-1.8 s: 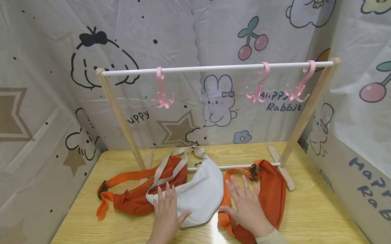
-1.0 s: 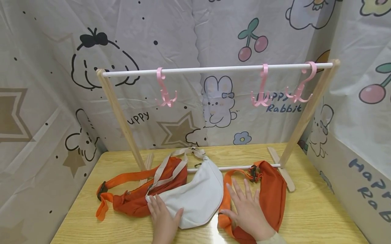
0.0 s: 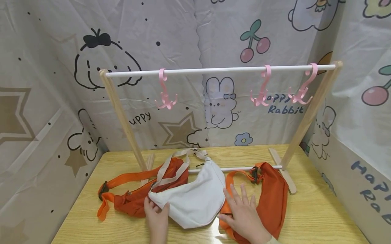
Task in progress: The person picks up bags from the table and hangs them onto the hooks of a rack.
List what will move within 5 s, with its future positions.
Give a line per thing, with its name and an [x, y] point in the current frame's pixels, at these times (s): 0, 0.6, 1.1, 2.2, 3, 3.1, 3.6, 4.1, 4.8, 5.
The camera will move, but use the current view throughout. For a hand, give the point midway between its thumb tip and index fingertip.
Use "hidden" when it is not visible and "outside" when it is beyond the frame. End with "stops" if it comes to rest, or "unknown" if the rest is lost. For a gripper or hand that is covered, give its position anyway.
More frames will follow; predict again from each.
white crossbody bag: [197, 198] [198, 197] [200, 196] [206, 190] [212, 183] [213, 183] [219, 177] stops
left hand: [154, 197] [158, 190] [164, 186] [181, 180] [184, 181] [183, 181] [182, 184] stops
right hand: [216, 199] [211, 201] [206, 204] [205, 203] [218, 194] [219, 192] [223, 189] [225, 186] [225, 189] [224, 190]

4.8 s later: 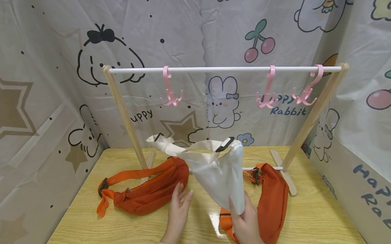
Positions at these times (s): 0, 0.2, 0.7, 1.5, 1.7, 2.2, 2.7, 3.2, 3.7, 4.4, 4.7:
white crossbody bag: [220, 175] [219, 176] [214, 181] [209, 190] [208, 192] [206, 194] [205, 194] [204, 194] [204, 195] stops
left hand: [182, 184] [181, 183] [183, 180] [173, 185] [170, 186] [165, 186] [161, 186] [164, 186] [167, 186] [168, 191] [170, 194]
right hand: [226, 189] [225, 190] [221, 200] [226, 199] [232, 194] [240, 184] [245, 182] [237, 186] [236, 182] [244, 165] [245, 154]

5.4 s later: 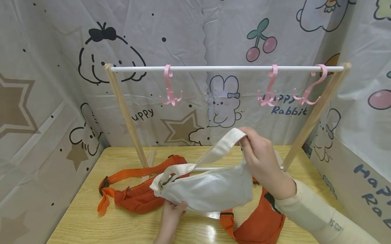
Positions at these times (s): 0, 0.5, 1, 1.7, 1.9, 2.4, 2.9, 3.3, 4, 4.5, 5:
white crossbody bag: [211, 189] [229, 191] [232, 189] [231, 190] [233, 191] [231, 191] [232, 191] [222, 189] [205, 186] [199, 183] [190, 192]
left hand: [180, 195] [186, 195] [182, 177] [194, 166] [193, 166] [193, 162] [202, 158] [189, 151] [183, 142] [186, 138] [191, 134]
right hand: [232, 135] [227, 129] [230, 127] [225, 124] [225, 124] [224, 125] [217, 125] [224, 124] [229, 130] [216, 134] [193, 137]

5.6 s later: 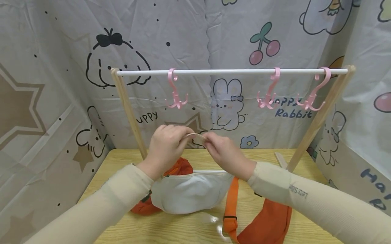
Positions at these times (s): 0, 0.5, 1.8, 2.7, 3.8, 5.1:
white crossbody bag: [191, 191] [200, 188] [194, 168] [190, 159] [185, 155] [188, 164]
left hand: [191, 135] [186, 135] [171, 118] [165, 109] [163, 106] [165, 122]
right hand: [198, 142] [205, 134] [201, 107] [194, 95] [188, 90] [192, 115]

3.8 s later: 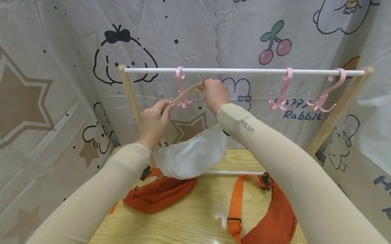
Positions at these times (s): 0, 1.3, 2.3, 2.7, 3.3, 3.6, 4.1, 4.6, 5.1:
white crossbody bag: [191, 155] [193, 164] [195, 165] [195, 165] [194, 165] stops
left hand: [170, 105] [172, 121] [170, 132] [167, 139] [163, 147] [162, 152] [162, 161] [163, 167] [164, 172]
right hand: [195, 89] [198, 114] [208, 132] [213, 137] [220, 143] [221, 150] [223, 159] [228, 169] [230, 175]

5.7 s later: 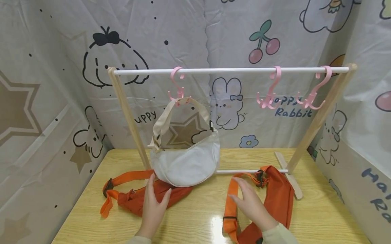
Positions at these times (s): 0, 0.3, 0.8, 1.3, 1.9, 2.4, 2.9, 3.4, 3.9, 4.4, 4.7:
orange waist bag: [277, 204] [277, 204] [277, 204] [277, 204] [277, 204] [277, 205] [278, 206] [278, 200] [271, 195] [260, 195] [252, 192]
left hand: [159, 179] [161, 180] [163, 181] [162, 181] [163, 182] [166, 186] [169, 188] [171, 189] unknown
right hand: [225, 183] [226, 189] [226, 201] [228, 213] [227, 227] [225, 229] [224, 226] [234, 211] [238, 187] [250, 168] [255, 160]

